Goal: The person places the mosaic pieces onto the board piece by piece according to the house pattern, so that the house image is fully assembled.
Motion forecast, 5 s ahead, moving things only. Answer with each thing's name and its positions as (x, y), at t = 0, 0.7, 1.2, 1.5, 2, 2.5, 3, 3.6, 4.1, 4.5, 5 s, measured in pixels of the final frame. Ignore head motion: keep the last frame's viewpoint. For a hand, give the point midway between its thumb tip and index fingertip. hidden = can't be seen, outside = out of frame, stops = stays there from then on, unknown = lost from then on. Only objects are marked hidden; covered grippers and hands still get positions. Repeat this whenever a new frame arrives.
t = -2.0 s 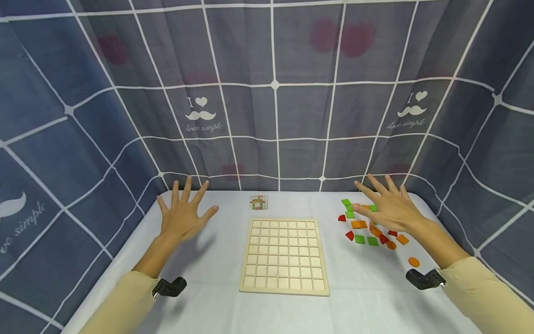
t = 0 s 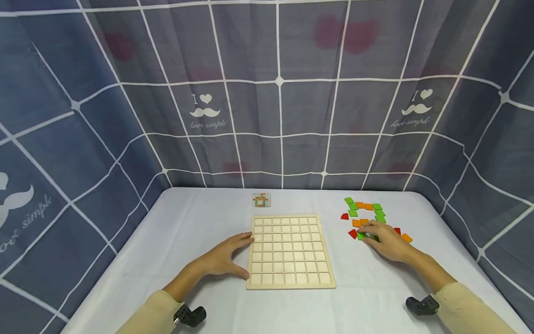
green square tile: (362, 236) (346, 231) (322, 239) (307, 249) (282, 269) (269, 278) stops
right hand: (361, 239) (346, 235) (320, 244) (305, 254) (279, 274) (265, 285) (264, 285) (275, 276) (316, 251) (351, 242) (377, 242)

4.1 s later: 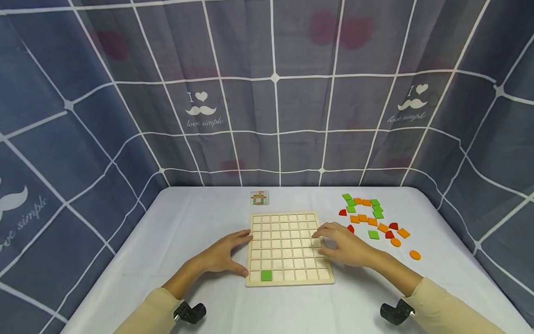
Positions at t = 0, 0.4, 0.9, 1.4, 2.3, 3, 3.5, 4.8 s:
green square tile: (374, 235) (374, 235) (374, 235) (373, 234) (341, 234) (296, 250) (268, 264) (266, 264)
right hand: (315, 248) (349, 238) (374, 238) (375, 239) (342, 237) (295, 255) (265, 268) (288, 247)

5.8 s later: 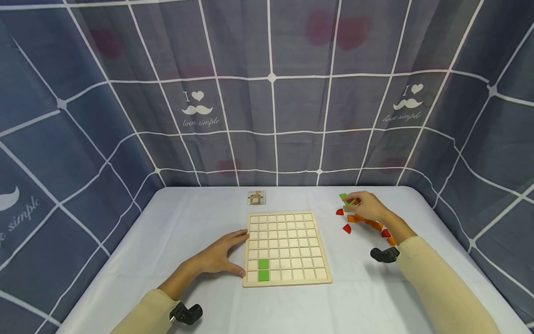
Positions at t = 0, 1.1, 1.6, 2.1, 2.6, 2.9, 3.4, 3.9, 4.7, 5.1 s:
green square tile: (348, 209) (348, 209) (341, 208) (319, 220) (294, 232) (282, 240) (264, 249) stops
right hand: (344, 206) (348, 211) (341, 211) (318, 222) (293, 235) (281, 243) (261, 254) (261, 257) (270, 247) (296, 234)

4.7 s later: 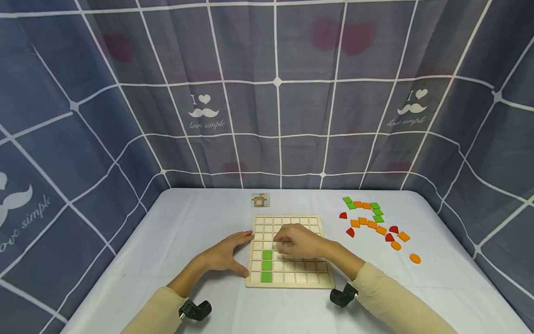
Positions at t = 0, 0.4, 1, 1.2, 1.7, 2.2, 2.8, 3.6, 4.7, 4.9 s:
orange square tile: (355, 224) (355, 224) (355, 223) (355, 223) (355, 223) (356, 223) (335, 228) (293, 261) (277, 276) (278, 277)
right hand: (274, 249) (300, 236) (335, 223) (342, 221) (353, 225) (354, 225) (333, 232) (289, 266) (274, 281) (281, 271)

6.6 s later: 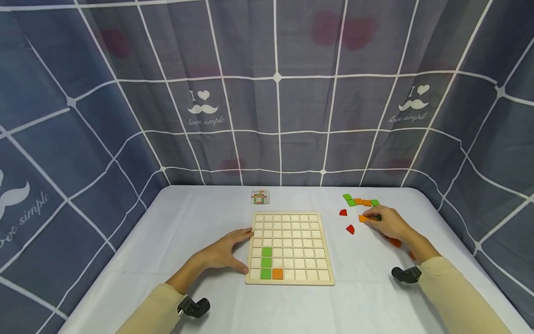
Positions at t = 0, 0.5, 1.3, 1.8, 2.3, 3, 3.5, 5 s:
orange square tile: (363, 219) (359, 216) (326, 224) (308, 244) (294, 269) (288, 274) stops
right hand: (365, 220) (361, 218) (326, 226) (308, 249) (293, 275) (286, 281) (297, 268) (383, 219)

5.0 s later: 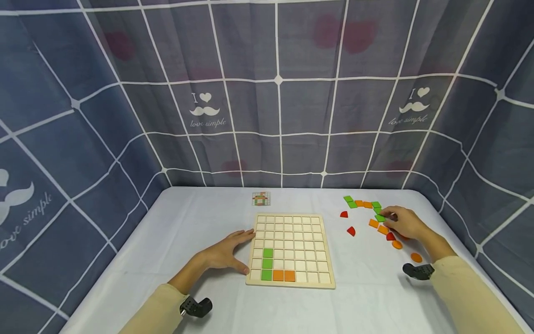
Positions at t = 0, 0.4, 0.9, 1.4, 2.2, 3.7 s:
green square tile: (380, 218) (380, 219) (383, 219) (371, 218) (334, 230) (301, 275)
right hand: (383, 221) (383, 222) (384, 223) (371, 222) (334, 234) (300, 283)

